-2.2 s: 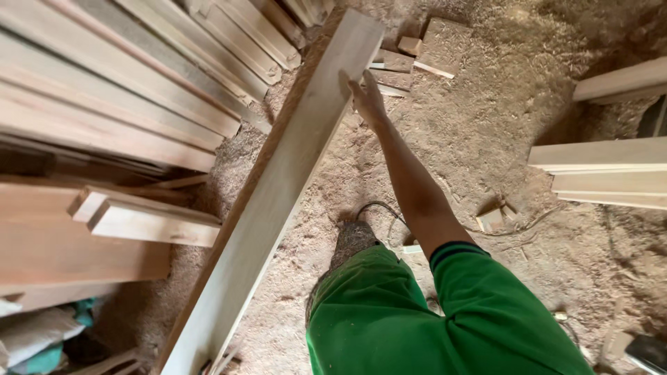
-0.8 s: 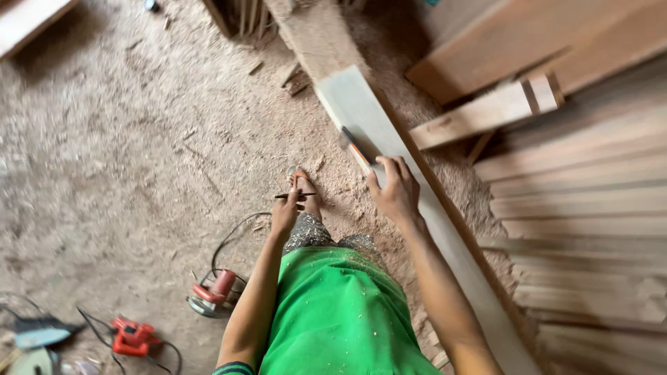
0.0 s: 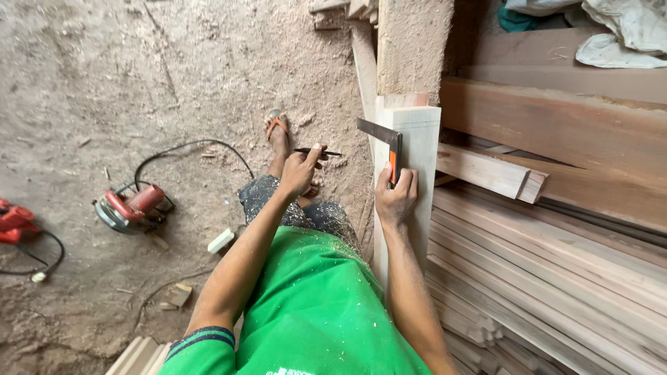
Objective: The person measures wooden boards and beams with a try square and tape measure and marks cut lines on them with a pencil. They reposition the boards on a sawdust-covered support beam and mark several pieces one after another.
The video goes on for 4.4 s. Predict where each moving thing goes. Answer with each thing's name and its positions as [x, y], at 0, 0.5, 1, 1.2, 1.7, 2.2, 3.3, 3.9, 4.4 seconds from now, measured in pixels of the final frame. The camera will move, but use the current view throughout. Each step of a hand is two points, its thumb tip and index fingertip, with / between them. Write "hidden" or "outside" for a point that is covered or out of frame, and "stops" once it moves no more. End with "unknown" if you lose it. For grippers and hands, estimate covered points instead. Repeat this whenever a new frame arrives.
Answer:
black pencil: [318, 152] [322, 159] [360, 124] [363, 121] [359, 121] [355, 112] [350, 128] [348, 117] [352, 107]
left hand: [320, 144]/[327, 152] [329, 159]/[332, 155] [367, 123]/[371, 120] [370, 116]/[375, 121] [364, 111]/[371, 121] [363, 102]/[366, 109] [360, 121]/[368, 126] [360, 104]/[366, 117] [370, 109]/[378, 118]

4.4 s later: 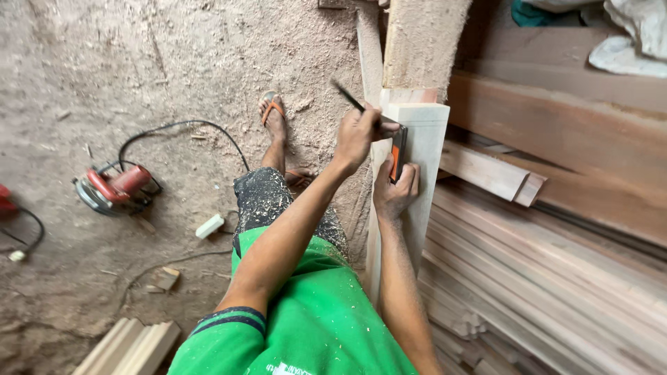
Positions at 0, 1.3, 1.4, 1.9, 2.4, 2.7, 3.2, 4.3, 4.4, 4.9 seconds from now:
try square with orange and black handle: [399, 144] outside outside outside outside outside outside outside stops
black pencil: [354, 101] outside outside outside [272, 372] [279, 370] [279, 368] outside outside outside
left hand: [373, 105]/[380, 115] outside outside outside outside outside outside outside stops
right hand: [391, 155]/[397, 169] outside outside outside [278, 370]/[274, 367] [284, 368]/[280, 364] [284, 367]/[280, 363] outside outside outside

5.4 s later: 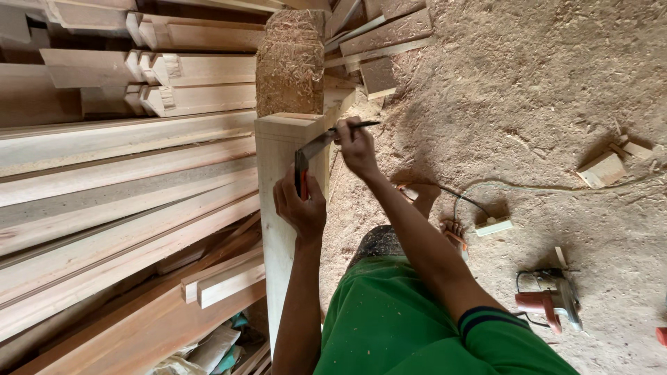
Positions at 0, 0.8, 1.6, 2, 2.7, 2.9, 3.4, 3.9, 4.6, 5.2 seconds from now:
try square with orange and black handle: [306, 154] [307, 150] [307, 150] [307, 151] [305, 151] [303, 154] [306, 180] [387, 265] [377, 321] outside
black pencil: [355, 125] [396, 134] [381, 130] [376, 128] [360, 118] [339, 135] [459, 169] [525, 262] [437, 271] [285, 310]
left hand: [308, 172]/[294, 164] [308, 169]/[293, 163] [308, 169]/[294, 167] [309, 170]/[294, 170] [307, 168]/[294, 166] [307, 167]/[295, 166] [308, 199]/[299, 198] [381, 280]/[376, 276] [389, 327]/[384, 324] [327, 363]/[333, 364]
right hand: [337, 115]/[332, 126] [382, 126]/[370, 134] [366, 123]/[356, 134] [360, 123]/[350, 132] [339, 104]/[331, 117] [320, 122]/[312, 135] [451, 180]/[452, 172] [505, 264]/[510, 269] [429, 281]/[432, 278] [292, 323]/[289, 307]

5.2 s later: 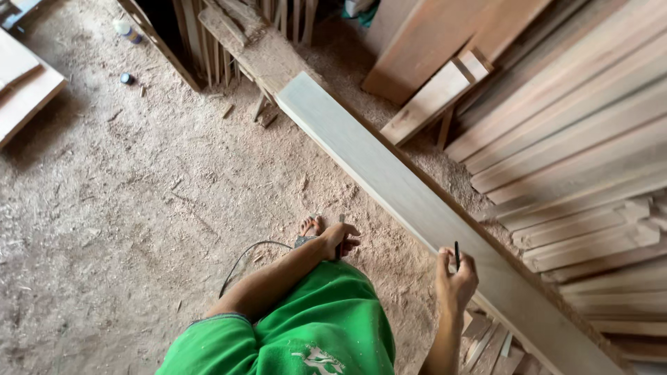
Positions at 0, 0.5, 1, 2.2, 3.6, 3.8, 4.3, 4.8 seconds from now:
try square with orange and black handle: [341, 235] [356, 199] [392, 221] [356, 225] [396, 177] [392, 174] [391, 174] [353, 115]
black pencil: [456, 255] [419, 219] [439, 194] [419, 201] [479, 220] [466, 224] [468, 237] [395, 129]
long pale wooden board: [422, 210] [410, 202] [413, 177] [390, 182] hidden hidden hidden hidden
long pinkish grained wooden board: hidden hidden [382, 184] [359, 196] [429, 186] [435, 189] [437, 199] [399, 164]
left hand: [364, 230]/[360, 235] [378, 198]/[377, 197] [416, 216]/[412, 230] [398, 225]/[374, 237] [435, 188]/[418, 187] [434, 183]/[416, 183] [419, 171]/[423, 174] [379, 113]/[383, 121]
right hand: [440, 251]/[448, 250] [410, 240]/[430, 193] [433, 218]/[438, 178] [418, 218]/[420, 184] [467, 226]/[486, 206] [455, 231]/[483, 194] [458, 237]/[480, 204] [393, 128]/[390, 123]

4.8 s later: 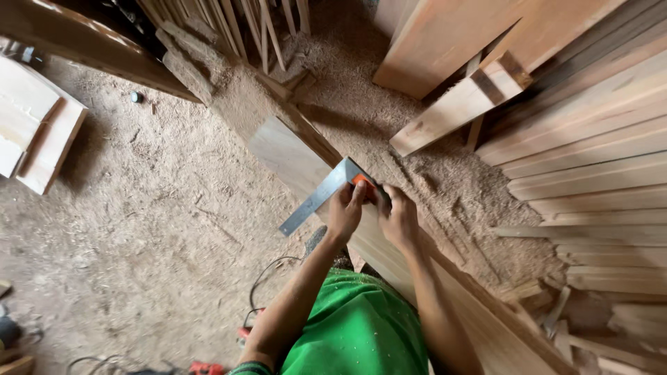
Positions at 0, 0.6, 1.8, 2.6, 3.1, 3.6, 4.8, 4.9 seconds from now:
try square with orange and black handle: [331, 185] [283, 163] [282, 166] [295, 153] [281, 165] [280, 163] [256, 178] [269, 168]
black pencil: [384, 197] [337, 173] [357, 146] [234, 189] [346, 160] [338, 168] [274, 155] [295, 137]
left hand: [362, 182]/[369, 187] [320, 175]/[324, 154] [330, 177]/[331, 155] [331, 173]/[330, 150] [324, 172]/[327, 152] [326, 172]/[325, 151] [330, 165]/[329, 141] [331, 166]/[330, 141]
right hand: [380, 197]/[378, 188] [327, 173]/[327, 160] [350, 138]/[347, 145] [245, 180]/[248, 172] [339, 164]/[338, 164] [331, 175]/[329, 163] [270, 155]/[281, 161] [283, 141]/[293, 145]

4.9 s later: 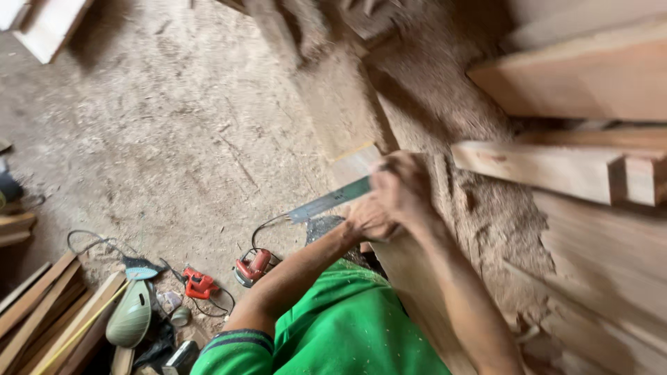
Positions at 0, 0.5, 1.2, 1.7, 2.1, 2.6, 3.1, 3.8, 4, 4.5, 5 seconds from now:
try square with orange and black handle: [344, 195] [360, 178] outside outside outside outside outside outside outside outside outside
black pencil: [384, 169] [398, 187] outside outside outside outside outside outside outside outside outside
long pinkish grained wooden board: [419, 292] [419, 292] [419, 292] [436, 315] [469, 369] outside outside outside stops
left hand: [413, 223]/[423, 194] [424, 217]/[433, 186] outside outside outside outside outside outside outside outside outside
right hand: [370, 171]/[376, 174] [387, 190]/[377, 192] outside outside outside outside outside outside outside outside outside

